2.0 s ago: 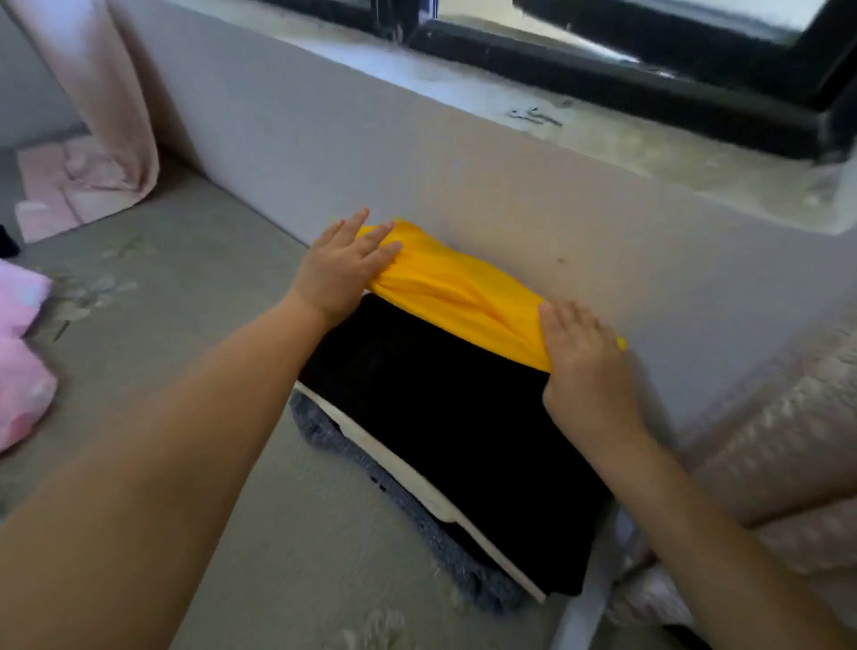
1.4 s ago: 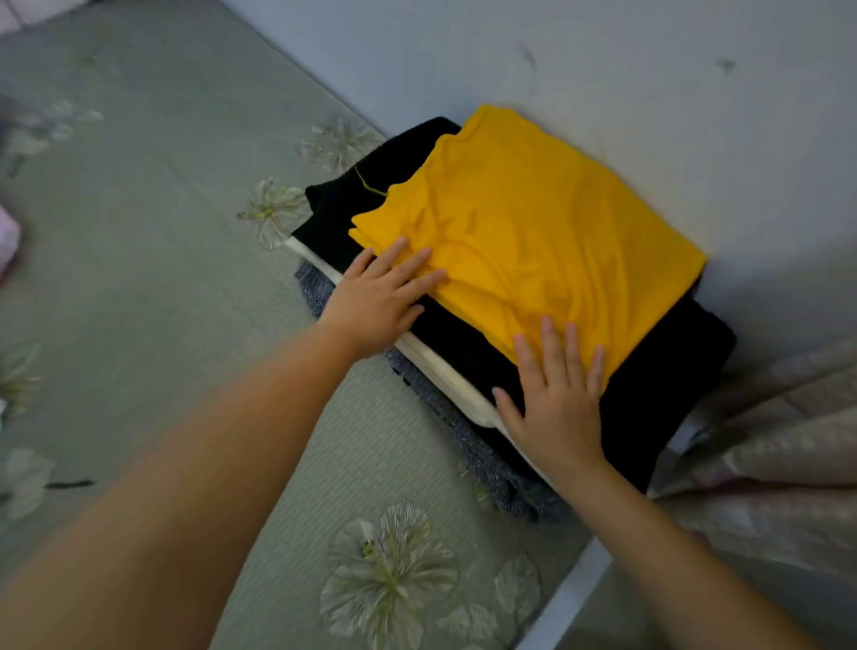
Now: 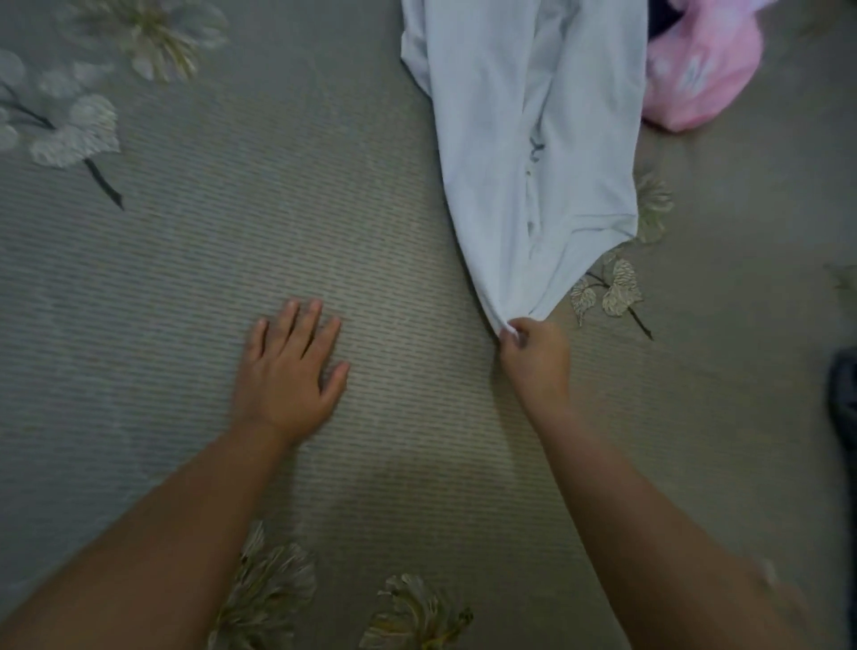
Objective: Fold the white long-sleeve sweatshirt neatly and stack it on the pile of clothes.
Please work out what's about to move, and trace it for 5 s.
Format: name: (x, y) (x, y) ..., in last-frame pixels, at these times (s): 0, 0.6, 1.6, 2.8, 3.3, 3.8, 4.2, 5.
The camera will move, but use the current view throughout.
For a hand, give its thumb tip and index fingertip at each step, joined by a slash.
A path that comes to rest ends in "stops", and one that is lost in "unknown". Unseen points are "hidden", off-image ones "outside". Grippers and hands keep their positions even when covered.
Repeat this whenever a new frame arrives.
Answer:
white long-sleeve sweatshirt: (533, 121) (576, 341) (772, 633) hidden hidden hidden outside (523, 370)
left hand: (342, 367)/(325, 334) (565, 551)/(558, 526) outside/(847, 479) unknown
right hand: (509, 326)/(505, 324) outside outside unknown

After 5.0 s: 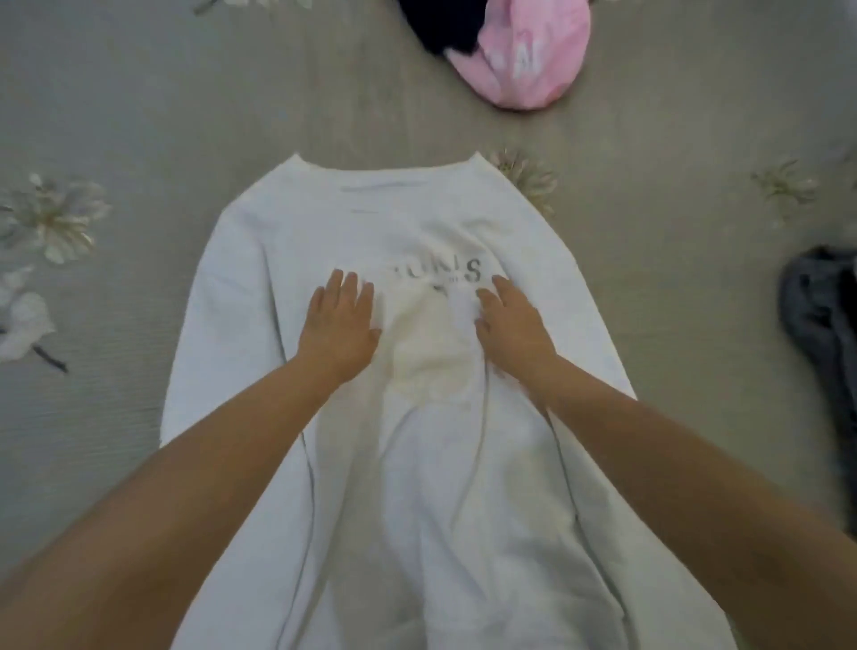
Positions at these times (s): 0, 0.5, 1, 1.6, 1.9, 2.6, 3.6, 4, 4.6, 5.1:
white long-sleeve sweatshirt: (422, 402) (418, 390) (425, 403) (452, 433) (456, 445) (440, 491) (318, 590) (221, 549) outside (394, 522)
left hand: (376, 319)/(364, 271) (434, 501)/(411, 475) (431, 523)/(409, 486) outside/(447, 607) outside outside outside outside outside (413, 463)/(449, 410)
right hand: (482, 315)/(486, 288) (585, 487)/(609, 507) (677, 390)/(689, 368) (698, 587)/(673, 567) outside/(577, 608) outside (157, 549)/(158, 478) (71, 563)/(108, 493) (170, 501)/(187, 449) (555, 537)/(555, 508)

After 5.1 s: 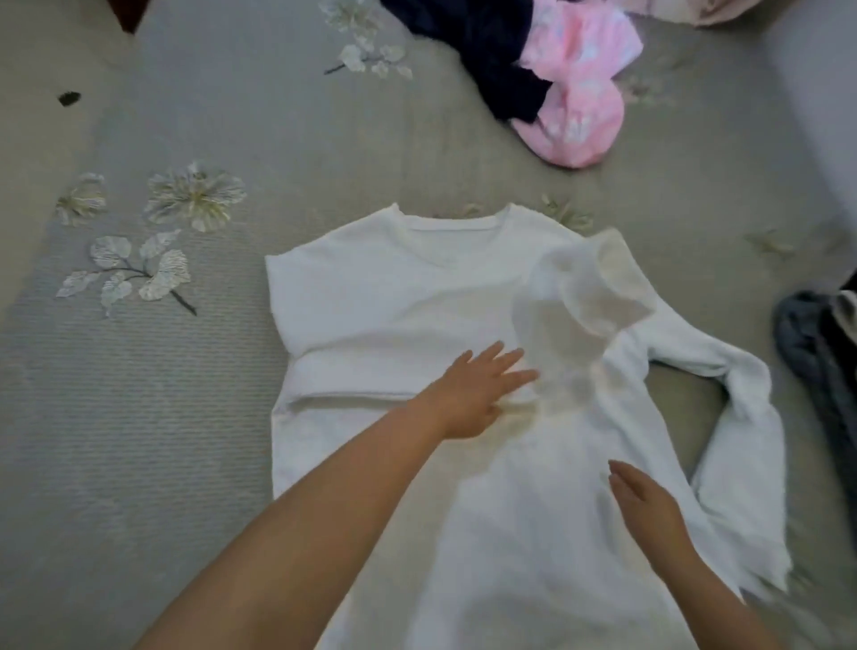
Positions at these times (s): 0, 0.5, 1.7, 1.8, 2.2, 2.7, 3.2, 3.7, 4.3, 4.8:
white long-sleeve sweatshirt: (475, 449) (493, 414) (492, 386) (489, 400) (507, 409) (506, 395) (455, 389) (460, 394) (465, 403) (500, 383)
left hand: (502, 392)/(532, 353) (361, 390)/(369, 372) (459, 353)/(454, 329) (489, 354)/(475, 344) (499, 376)/(480, 354) (394, 334)/(374, 312) (448, 398)/(419, 377) (276, 320)/(290, 325) (310, 392)/(295, 368) (586, 285)/(570, 268)
right hand: (608, 476)/(604, 460) (596, 369)/(592, 368) (654, 369)/(668, 366) (709, 427)/(751, 428) (763, 462)/(747, 470) (566, 323)/(546, 312) (546, 401)/(551, 354) (604, 373)/(583, 363) (583, 372)/(579, 378) (631, 369)/(621, 367)

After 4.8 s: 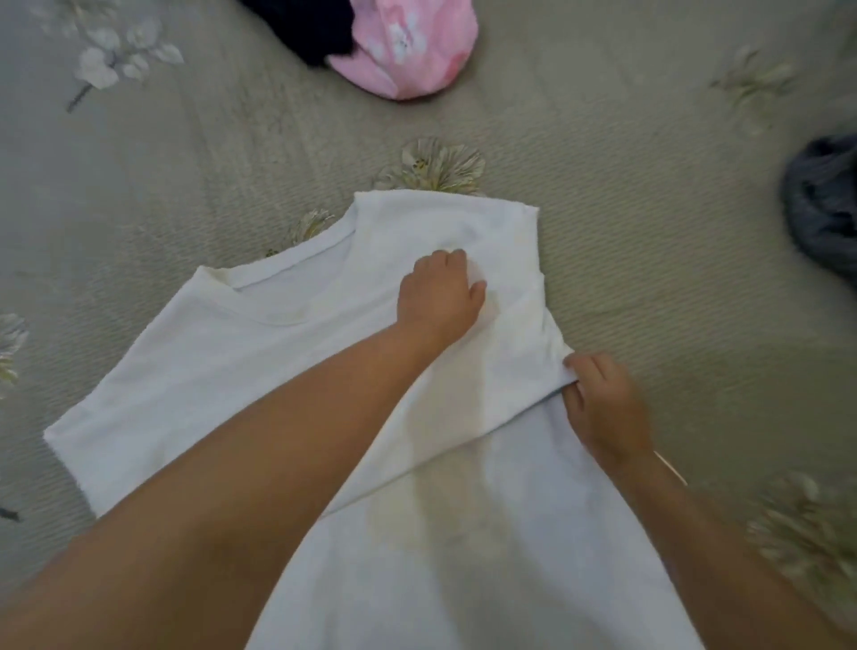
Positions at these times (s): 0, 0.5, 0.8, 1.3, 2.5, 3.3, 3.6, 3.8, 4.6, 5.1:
white long-sleeve sweatshirt: (415, 449) (473, 399) (468, 395) (460, 395) (415, 568) (413, 602) (433, 630) outside (419, 523) (413, 493)
left hand: (479, 279)/(456, 255) (506, 157)/(511, 182) (534, 192)/(513, 188) (507, 173)/(498, 181) outside outside outside outside (92, 461)/(74, 394) (418, 493)/(392, 457)
right hand: (576, 377)/(568, 367) (619, 359)/(612, 366) (606, 361)/(612, 340) (613, 354)/(615, 343) outside outside outside outside (525, 305)/(522, 240) (654, 470)/(699, 462)

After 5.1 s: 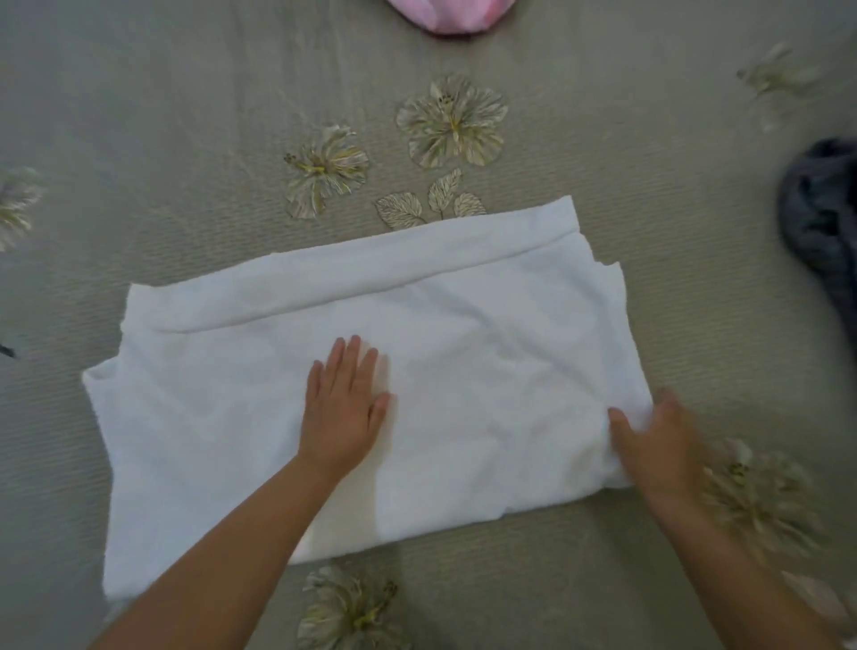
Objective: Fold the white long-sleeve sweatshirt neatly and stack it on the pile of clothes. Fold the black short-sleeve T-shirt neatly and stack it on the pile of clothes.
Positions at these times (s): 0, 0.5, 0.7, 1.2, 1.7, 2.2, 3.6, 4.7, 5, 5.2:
white long-sleeve sweatshirt: (382, 395) (498, 445) (567, 448) (507, 531) (452, 479) (452, 466) hidden hidden hidden hidden
left hand: (386, 392)/(369, 363) (610, 314)/(632, 302) (651, 282)/(660, 272) (492, 345)/(504, 343) (256, 519)/(300, 462) (301, 601)/(349, 513) unknown
right hand: (606, 413)/(649, 416) (651, 484)/(648, 488) (760, 440)/(753, 442) (716, 605)/(696, 574) outside outside/(424, 601) unknown

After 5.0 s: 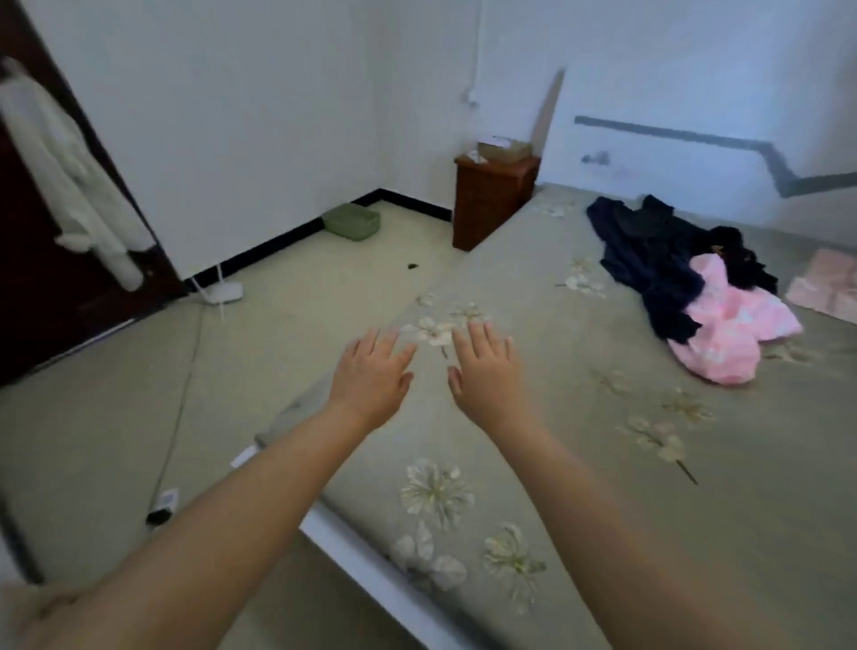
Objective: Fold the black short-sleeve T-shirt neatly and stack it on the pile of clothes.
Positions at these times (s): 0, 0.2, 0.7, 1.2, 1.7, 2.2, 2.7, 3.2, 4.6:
black short-sleeve T-shirt: (663, 230) (663, 230) (663, 230) (663, 230) (663, 230) (663, 230) (663, 230) (663, 230) (645, 232)
left hand: (401, 386)/(401, 356) (230, 386)/(227, 352) (41, 373)/(35, 356) (91, 179)/(88, 166) (211, 105)/(220, 94) (341, 102)/(348, 92) (447, 111)/(455, 105) (530, 136)/(539, 135) (585, 213)/(586, 222)
right hand: (456, 408)/(462, 360) (263, 412)/(285, 401) (170, 346)/(180, 323) (135, 179)/(146, 161) (233, 119)/(250, 104) (379, 118)/(396, 105) (473, 130)/(489, 122) (546, 156)/(561, 158) (621, 232)/(621, 238)

